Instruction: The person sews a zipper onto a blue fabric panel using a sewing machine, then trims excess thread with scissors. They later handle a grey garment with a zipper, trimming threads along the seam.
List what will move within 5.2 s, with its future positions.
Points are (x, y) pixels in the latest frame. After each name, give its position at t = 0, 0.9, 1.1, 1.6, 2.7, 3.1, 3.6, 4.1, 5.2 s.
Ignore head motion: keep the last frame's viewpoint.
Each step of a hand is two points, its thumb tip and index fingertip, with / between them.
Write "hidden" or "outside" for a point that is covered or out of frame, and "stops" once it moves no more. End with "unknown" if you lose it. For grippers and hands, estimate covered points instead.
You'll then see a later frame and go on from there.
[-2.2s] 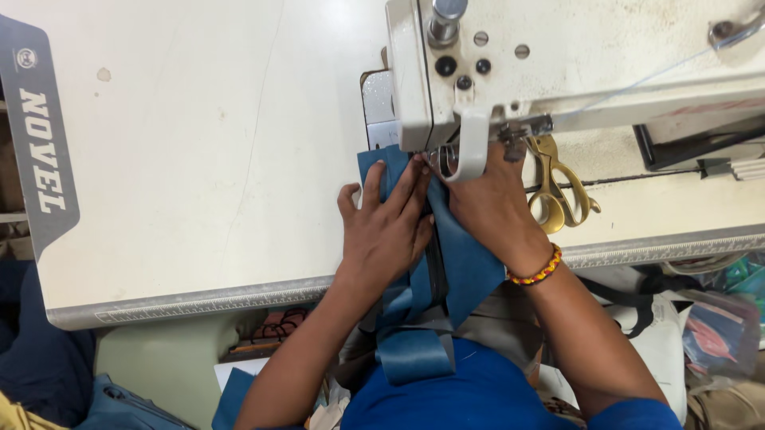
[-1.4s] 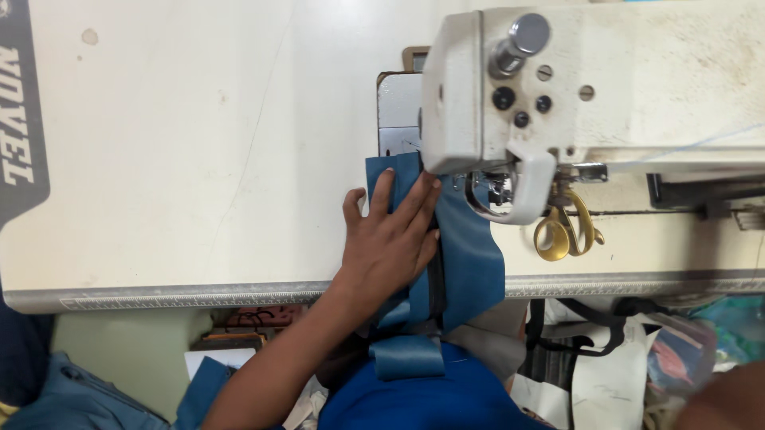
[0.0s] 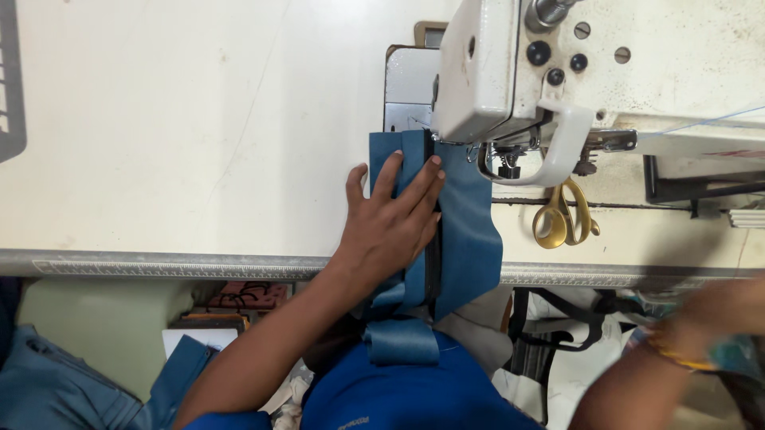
blue fabric panel with black zipper: (433, 245) (433, 245) (434, 245) (434, 249) (435, 251) (432, 241) (475, 335) (458, 291) (442, 254)
left hand: (433, 215)/(435, 175) (432, 211)/(435, 171) (431, 208)/(434, 166) (429, 213)/(435, 173) (432, 207)/(434, 164) (395, 320)/(385, 313) (486, 393)/(481, 360) (460, 343)/(467, 330) (461, 360)/(468, 352)

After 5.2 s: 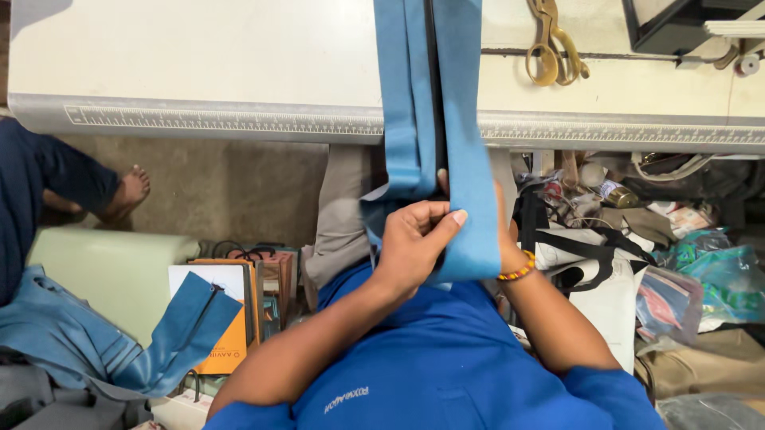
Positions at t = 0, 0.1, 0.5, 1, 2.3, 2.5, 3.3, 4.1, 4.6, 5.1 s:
blue fabric panel with black zipper: (440, 125) (440, 131) (431, 132) (426, 132) (433, 147) (434, 148) (431, 142) (433, 142) (430, 131) (432, 109)
left hand: (461, 216)/(467, 214) (460, 219)/(467, 216) (452, 220)/(452, 222) (462, 226)/(454, 219) (447, 229)/(413, 228) (440, 221)/(405, 222) (442, 104)/(430, 37) (442, 126)/(434, 60) (442, 116)/(432, 56) (438, 110)/(433, 75)
right hand: (454, 174)/(449, 176) (458, 190)/(452, 187) (464, 200)/(446, 199) (455, 214)/(439, 202) (447, 244)/(445, 221) (448, 247)/(447, 226) (443, 257)/(439, 234) (443, 269)/(440, 248) (443, 263)/(439, 241) (444, 238)/(440, 214)

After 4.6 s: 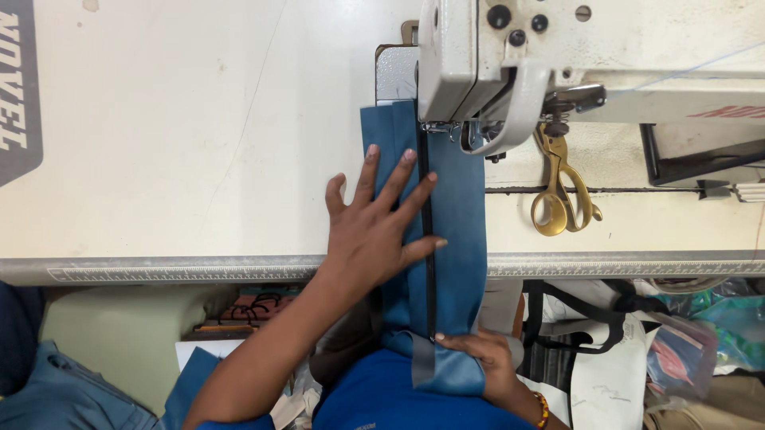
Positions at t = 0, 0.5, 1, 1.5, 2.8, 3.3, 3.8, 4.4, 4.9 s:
blue fabric panel with black zipper: (430, 239) (432, 219) (429, 190) (414, 148) (441, 263) (451, 270) (431, 280) (431, 258) (424, 240)
left hand: (442, 244)/(430, 180) (437, 240)/(431, 204) (438, 231)/(429, 200) (436, 203)/(434, 179) (455, 384)/(438, 343) (427, 315)/(425, 290) (457, 358)/(448, 345) (462, 345)/(446, 303) (432, 348)/(413, 310)
right hand: (446, 367)/(442, 342) (447, 348)/(442, 322) (446, 329)/(445, 297) (443, 293)/(442, 264) (482, 360)/(482, 352) (533, 386)/(511, 353) (503, 375)/(491, 358) (487, 350)/(469, 333) (455, 329)/(450, 312)

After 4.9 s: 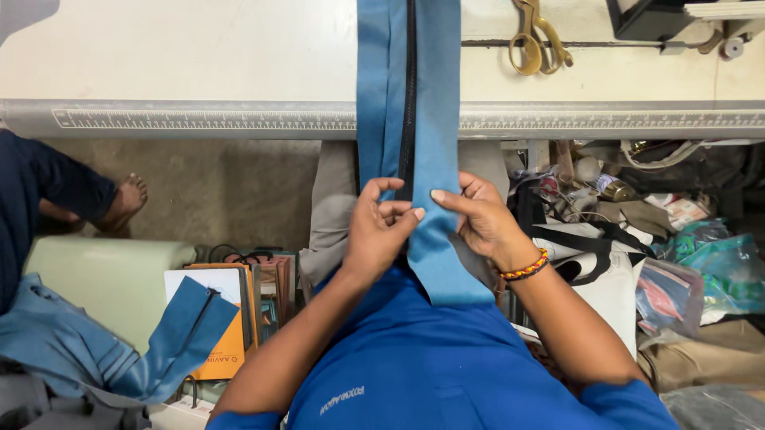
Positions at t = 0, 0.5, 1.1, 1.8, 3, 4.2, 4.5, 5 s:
blue fabric panel with black zipper: (411, 102) (411, 105) (414, 110) (415, 125) (415, 128) (416, 130) (416, 134) (420, 96)
left hand: (420, 213)/(402, 184) (425, 217)/(406, 193) (406, 196)/(401, 173) (415, 210)/(413, 194) (410, 216)/(411, 199) (432, 105)/(414, 44) (433, 103)/(414, 45) (423, 120)/(415, 68)
right hand: (442, 194)/(437, 184) (431, 196)/(424, 189) (431, 208)/(428, 198) (426, 219)/(430, 198) (422, 223)/(425, 201) (422, 234)/(419, 220) (422, 232)/(420, 222) (422, 242)/(419, 232)

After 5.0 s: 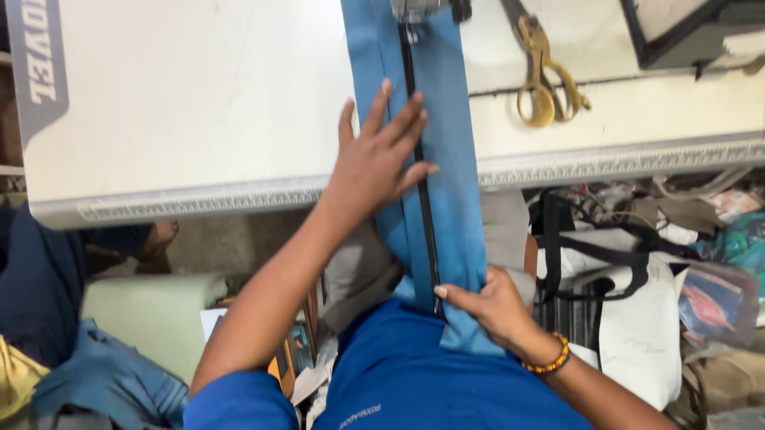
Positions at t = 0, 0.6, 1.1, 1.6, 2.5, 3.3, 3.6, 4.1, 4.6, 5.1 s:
blue fabric panel with black zipper: (428, 143) (423, 128) (420, 104) (414, 82) (400, 67) (393, 36) (392, 36) (416, 70) (435, 147) (433, 149)
left hand: (432, 171)/(419, 118) (433, 157)/(422, 108) (433, 149)/(426, 123) (431, 129)/(425, 100) (419, 145)/(426, 125) (414, 117)/(422, 96) (409, 107)/(415, 96) (399, 157)/(396, 134) (455, 245)/(456, 233) (463, 246)/(463, 234)
right hand: (441, 291)/(438, 278) (444, 279)/(440, 274) (440, 253)/(438, 249) (446, 238)/(473, 200) (435, 185)/(438, 160) (431, 152)/(434, 132) (431, 143)/(432, 114) (452, 170)/(472, 115) (482, 248)/(483, 227) (476, 250)/(474, 233)

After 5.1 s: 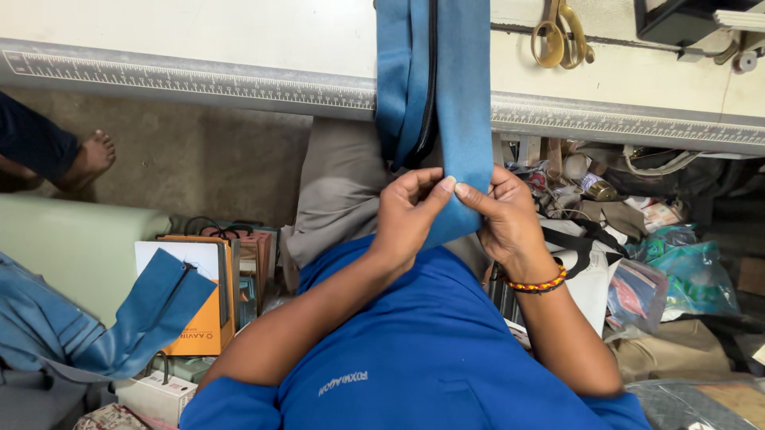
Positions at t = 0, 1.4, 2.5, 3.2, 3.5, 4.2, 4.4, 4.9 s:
blue fabric panel with black zipper: (435, 78) (433, 80) (428, 122) (424, 153) (423, 153) (420, 132) (418, 123) (424, 111)
left hand: (447, 184)/(447, 175) (415, 172)/(412, 147) (422, 229)/(418, 211) (419, 244)/(415, 221) (420, 247)/(416, 226) (417, 246)/(410, 219) (411, 250)/(400, 226) (449, 80)/outside
right hand: (461, 187)/(460, 171) (450, 196)/(446, 188) (437, 230)/(437, 211) (433, 232)/(434, 213) (433, 232)/(435, 214) (424, 230)/(418, 222) (420, 229)/(413, 223) (426, 233)/(417, 227)

